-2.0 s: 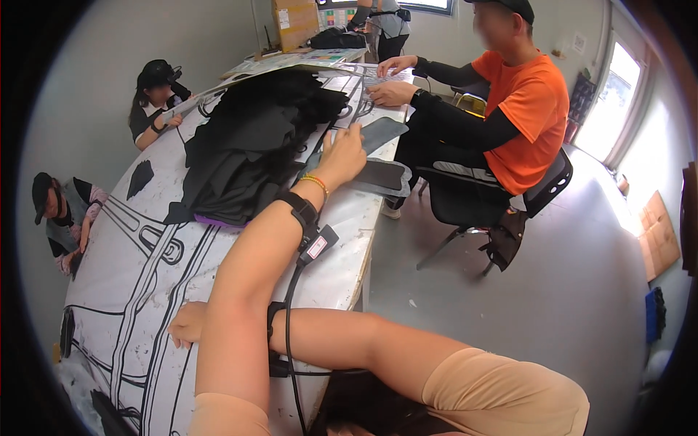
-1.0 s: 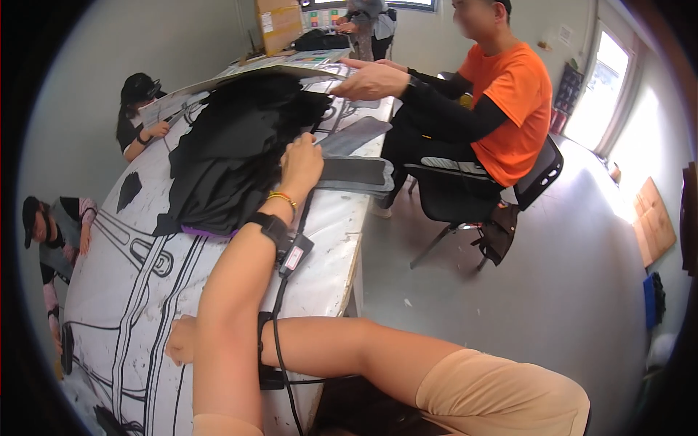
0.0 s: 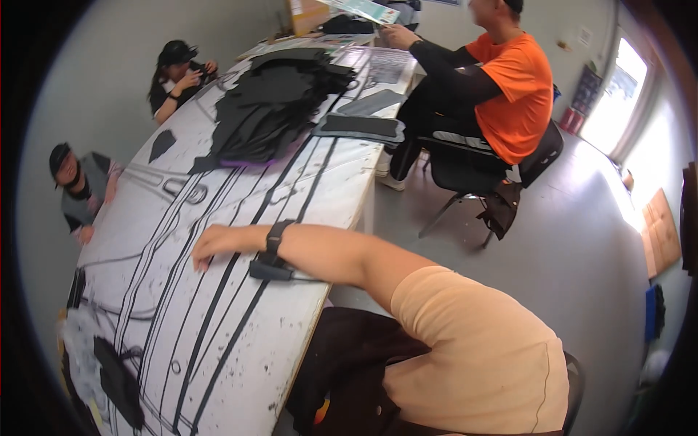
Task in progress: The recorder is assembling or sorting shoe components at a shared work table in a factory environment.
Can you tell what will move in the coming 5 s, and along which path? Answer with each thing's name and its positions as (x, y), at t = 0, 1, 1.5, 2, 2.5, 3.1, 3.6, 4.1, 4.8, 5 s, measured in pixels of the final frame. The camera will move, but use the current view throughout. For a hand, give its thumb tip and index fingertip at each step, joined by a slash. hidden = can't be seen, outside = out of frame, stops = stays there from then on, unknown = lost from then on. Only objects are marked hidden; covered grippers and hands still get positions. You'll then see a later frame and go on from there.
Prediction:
gray fabric piece: (370, 104) (368, 93) (367, 88) (371, 100) (367, 100) (199, 222) (205, 375) (210, 385) stops
left hand: (217, 427)/(210, 413) outside outside outside outside outside outside (241, 433)/(235, 430) (241, 435)/(237, 433) (242, 435)/(239, 435)
right hand: (196, 257)/(199, 269) (340, 98)/(345, 93) (361, 75)/(363, 66) (356, 105)/(356, 90) (354, 95)/(351, 89) (229, 213)/(213, 196) (226, 422)/(206, 399) (218, 422)/(200, 395) (211, 419)/(190, 389) (194, 377)/(186, 364)

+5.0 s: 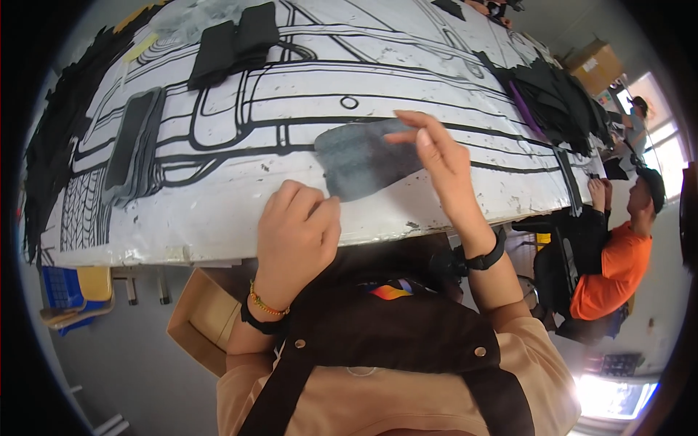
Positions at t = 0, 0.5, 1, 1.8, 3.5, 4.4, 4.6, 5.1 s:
gray fabric piece: (378, 156) (381, 156) (394, 150) (386, 154) stops
left hand: (330, 210)/(334, 206) (317, 204)/(318, 205) (323, 208)/(323, 208) (322, 204)/(326, 200) (301, 64)/(295, 57) (368, 142)/(363, 135) (366, 143)/(361, 135) (343, 148)/(339, 141)
right hand: (420, 133)/(402, 116) (438, 104)/(423, 107) (454, 114)/(443, 108) (478, 139)/(473, 129) (457, 155)/(457, 138) (475, 163)/(467, 147) (481, 162)/(470, 157) (485, 162)/(472, 159)

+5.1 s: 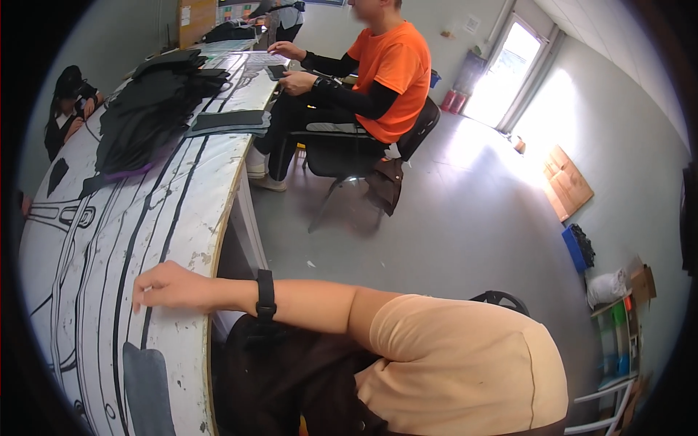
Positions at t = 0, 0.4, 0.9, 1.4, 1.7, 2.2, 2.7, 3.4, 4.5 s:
right hand: (145, 303)/(144, 313) (181, 225)/(211, 161) (258, 177)/(251, 169) (234, 196)/(243, 146) (238, 162)/(269, 116) (208, 233)/(197, 216) (212, 229)/(203, 219) (214, 227)/(205, 220) (226, 424)/(212, 418)

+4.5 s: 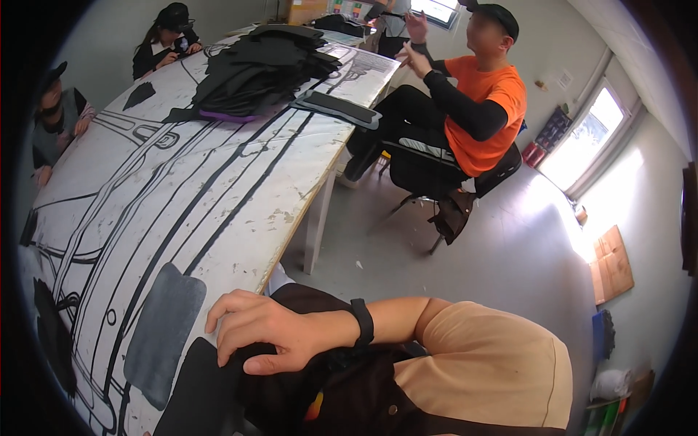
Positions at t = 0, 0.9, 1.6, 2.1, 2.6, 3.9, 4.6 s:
black fabric piece: (200, 395) (211, 424) (155, 391) (114, 366) (134, 342) (157, 342) (158, 340)
left hand: outside/(149, 428) outside outside/(134, 430) (129, 419)/(104, 421) (140, 392)/(133, 401) (166, 393)/(151, 388) (168, 392)/(154, 388)
right hand: (249, 371)/(232, 362) (221, 403)/(170, 369) (173, 345)/(140, 326) (142, 307)/(122, 273) (177, 281)/(186, 264) (189, 282)/(204, 276) (191, 283)/(205, 278)

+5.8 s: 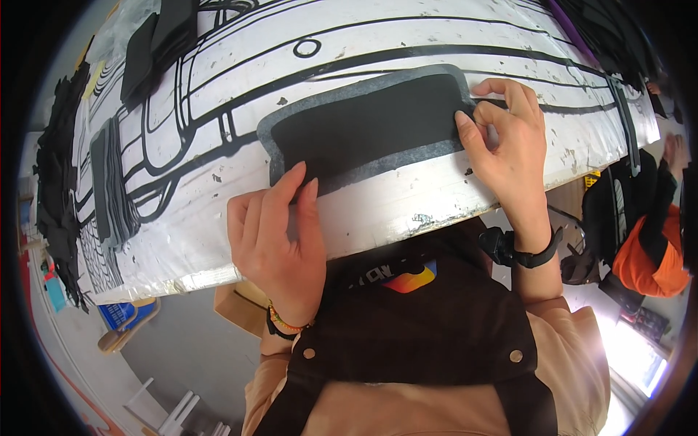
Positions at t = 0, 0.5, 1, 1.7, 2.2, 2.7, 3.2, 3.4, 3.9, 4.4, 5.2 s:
black fabric piece: (368, 126) (366, 128) (365, 129) (368, 131) (359, 129) (359, 129) (397, 81) (377, 119) (370, 126) (365, 134) (375, 129)
left hand: (308, 185)/(299, 169) (311, 183)/(305, 169) (309, 181)/(304, 164) (312, 181)/(308, 175) (314, 183)/(313, 167) (304, 185)/(299, 165) (306, 198)/(320, 184) (307, 196)/(317, 178) (310, 186)/(298, 150) (287, 193)/(271, 159) (322, 194)/(319, 167)
right hand: (465, 121)/(487, 142) (467, 119)/(489, 138) (468, 118)/(490, 138) (490, 105)/(502, 119) (350, 178)/(361, 160) (336, 161)/(350, 151) (428, 70)/(423, 91) (364, 136)/(379, 134) (344, 178)/(354, 155) (344, 177)/(350, 151) (362, 172)/(359, 151)

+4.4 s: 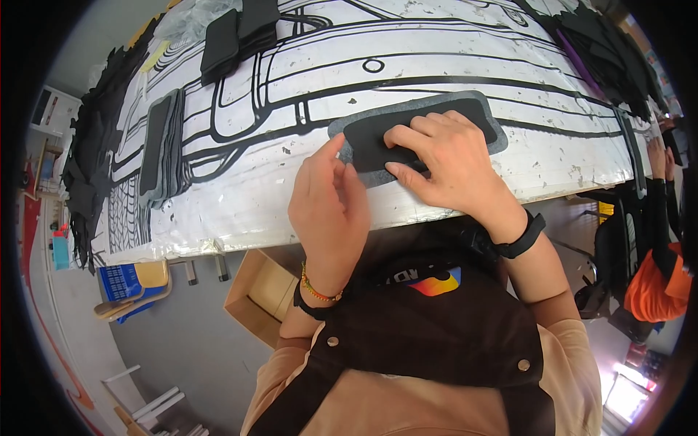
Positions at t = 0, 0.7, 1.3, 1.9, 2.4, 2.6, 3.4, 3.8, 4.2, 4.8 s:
gray fabric piece: (417, 136) (424, 133) (435, 127) (421, 135) (400, 167) (403, 172) (397, 214) (146, 126) (153, 141) (157, 142)
black fabric piece: (416, 133) (423, 131) (428, 125) (415, 133) (402, 166) (407, 170) (398, 211) (148, 120) (150, 138) (155, 139)
left hand: (346, 173)/(341, 140) (375, 178)/(375, 156) (388, 170)/(376, 125) (403, 173)/(392, 122) (400, 226)/(374, 162) (390, 226)/(367, 167) (352, 240)/(370, 224) (137, 181)/(125, 177) (136, 183)/(138, 157) (153, 191)/(156, 166)
right hand: (394, 167)/(401, 146) (410, 163)/(410, 145) (393, 169)/(403, 119) (391, 160)/(397, 120) (459, 183)/(449, 144) (480, 186)/(471, 150) (480, 197)/(456, 172) (539, 142)/(507, 127) (529, 146)/(504, 133) (517, 149)/(500, 137)

